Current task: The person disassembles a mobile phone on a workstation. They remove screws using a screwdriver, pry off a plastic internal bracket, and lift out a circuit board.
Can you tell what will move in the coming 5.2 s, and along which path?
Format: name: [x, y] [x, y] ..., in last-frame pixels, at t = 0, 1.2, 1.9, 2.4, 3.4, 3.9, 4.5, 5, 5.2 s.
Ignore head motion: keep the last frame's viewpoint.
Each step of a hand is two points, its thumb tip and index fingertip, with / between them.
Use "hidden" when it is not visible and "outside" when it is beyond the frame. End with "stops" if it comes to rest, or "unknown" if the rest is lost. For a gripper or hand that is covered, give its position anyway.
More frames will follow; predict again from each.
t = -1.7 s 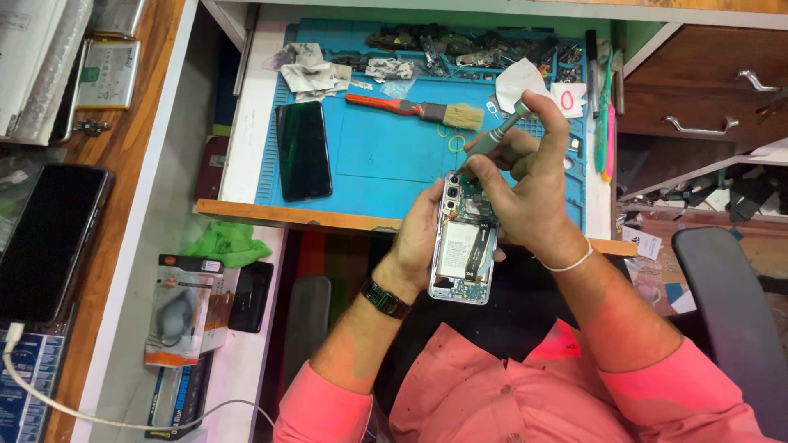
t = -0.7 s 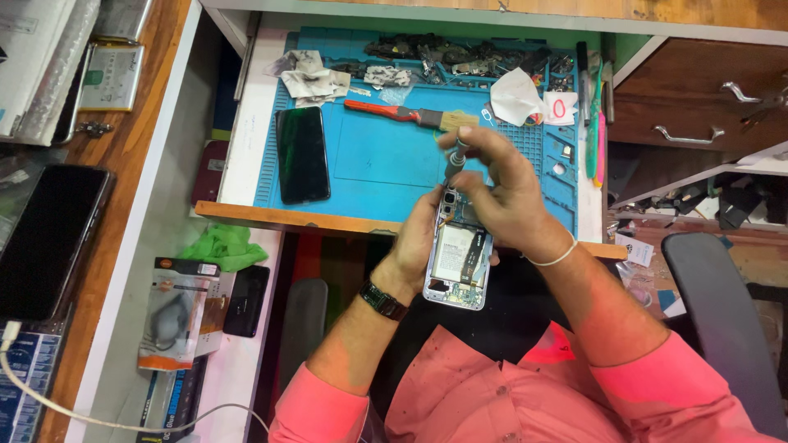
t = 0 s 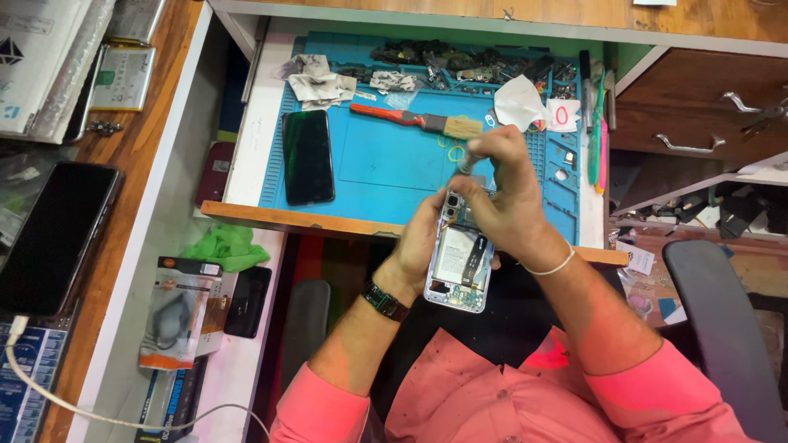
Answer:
opened smartphone chassis: [463, 249] [464, 250] [464, 248] [465, 249] [465, 244] [475, 248] [479, 249] stops
grey precision screwdriver: [467, 164] [460, 164] [471, 159] [479, 157] [563, 181] [544, 226] [551, 224] [553, 216] [551, 214]
green phone circuit board: [464, 213] [467, 213] [469, 210] [470, 211] [474, 205] [483, 209] [487, 211] [494, 215] [493, 216]
left hand: [451, 186]/[493, 203] [448, 185]/[495, 203] [446, 183]/[497, 205] [448, 185]/[495, 200] [445, 183]/[495, 198] [453, 192]/[502, 208] [459, 196]/[496, 197] [465, 202]/[496, 195] [464, 203]/[495, 198]
right hand: [455, 177]/[468, 142] [472, 172]/[469, 129] [479, 171]/[486, 128] [467, 185]/[498, 131] [555, 181]/[556, 170] [526, 231]/[505, 215] [532, 225]/[512, 213] [521, 214]/[524, 220] [522, 213]/[523, 223]

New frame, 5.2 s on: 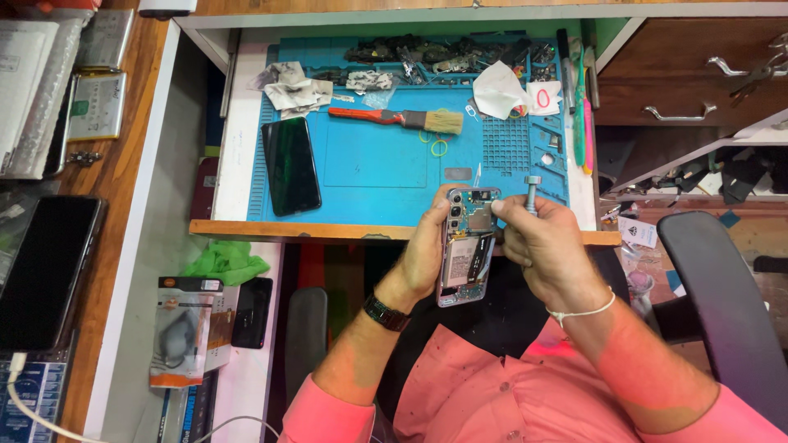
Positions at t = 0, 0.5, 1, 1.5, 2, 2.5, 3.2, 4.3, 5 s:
opened smartphone chassis: [467, 247] [465, 247] [461, 246] [457, 243] [457, 242] [454, 241] [443, 234] [431, 156] [425, 159]
grey precision screwdriver: [531, 203] [533, 206] [536, 196] [591, 166] [568, 206] [551, 247] [570, 234] [555, 210] [526, 197]
green phone circuit board: [475, 210] [477, 213] [473, 206] [523, 170] [524, 180] stops
tiny camera module: hidden hidden hidden [463, 187] [461, 186] [458, 185] [445, 179] hidden hidden
left hand: [444, 200]/[475, 193] [440, 195]/[479, 192] [438, 189]/[490, 196] [432, 188]/[482, 190] [431, 186]/[482, 188] [427, 187]/[480, 188] [410, 181]/[464, 185] [406, 119]/[398, 109] [415, 136]/[410, 125]
right hand: [502, 205]/[504, 215] [503, 208]/[508, 216] [504, 202]/[503, 186] [552, 174]/[558, 161] [550, 201]/[559, 191] [554, 229]/[547, 213] [556, 216]/[564, 208] [553, 190]/[555, 174] [524, 187]/[522, 167]

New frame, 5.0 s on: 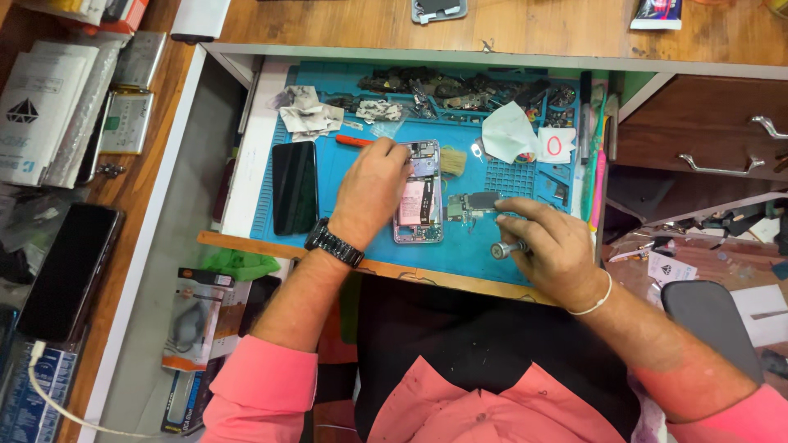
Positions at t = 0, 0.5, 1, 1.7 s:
grey precision screwdriver: [508, 249] [520, 265] [521, 273] [521, 280]
green phone circuit board: [474, 206] [474, 206] [478, 221] [474, 234]
left hand: [410, 170]/[405, 159] [403, 176]/[397, 174] [444, 254]/[442, 237] [463, 267]/[452, 255]
right hand: [511, 235]/[504, 219] [516, 239]/[520, 229] [519, 254]/[517, 240] [516, 261]/[514, 251]

